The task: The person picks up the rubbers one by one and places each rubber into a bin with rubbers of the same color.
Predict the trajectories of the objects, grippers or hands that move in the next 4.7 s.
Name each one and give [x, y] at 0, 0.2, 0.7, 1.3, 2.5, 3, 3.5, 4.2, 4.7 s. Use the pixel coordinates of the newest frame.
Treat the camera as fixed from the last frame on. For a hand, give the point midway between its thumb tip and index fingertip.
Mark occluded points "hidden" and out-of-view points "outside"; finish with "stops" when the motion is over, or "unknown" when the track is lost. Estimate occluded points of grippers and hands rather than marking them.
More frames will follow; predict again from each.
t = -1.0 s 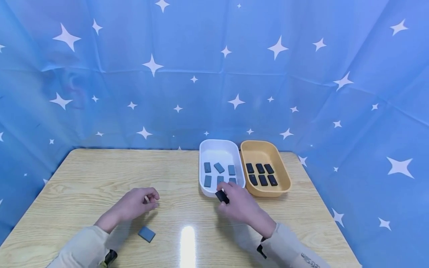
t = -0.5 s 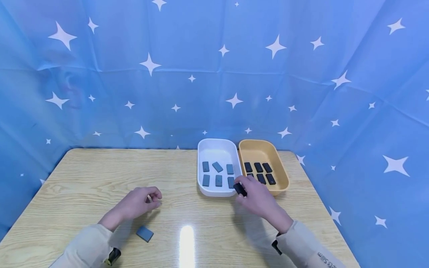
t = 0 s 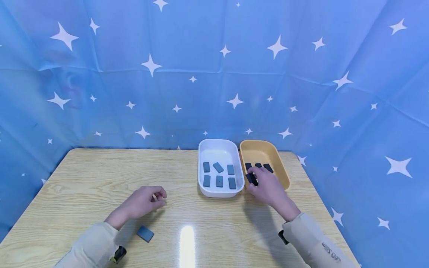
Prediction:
black rectangular rubber: [252, 179] [255, 173] [255, 165] [253, 158] [246, 154] stops
left hand: [170, 200] [170, 201] [169, 200] [164, 199] [159, 199] [157, 200] [157, 200] [158, 201] [155, 211]
right hand: [255, 179] [258, 174] [259, 164] [258, 159] [251, 154] [249, 154] [250, 155] [250, 152] [250, 157]

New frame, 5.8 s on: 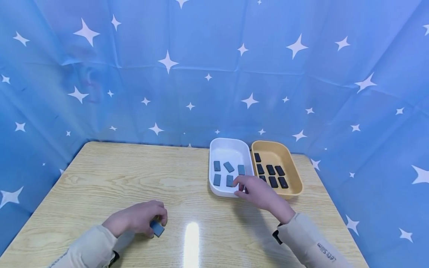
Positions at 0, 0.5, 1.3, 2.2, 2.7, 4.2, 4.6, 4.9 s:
blue-grey rectangular rubber: [157, 229] [157, 228] [161, 225] [175, 207] [186, 197] [220, 155] [222, 151] hidden
left hand: [162, 232] [162, 233] [167, 229] [185, 206] [196, 199] [228, 155] stops
right hand: [239, 191] [226, 213] [222, 225] [225, 226] [229, 225] [231, 225] [235, 226] [238, 227]

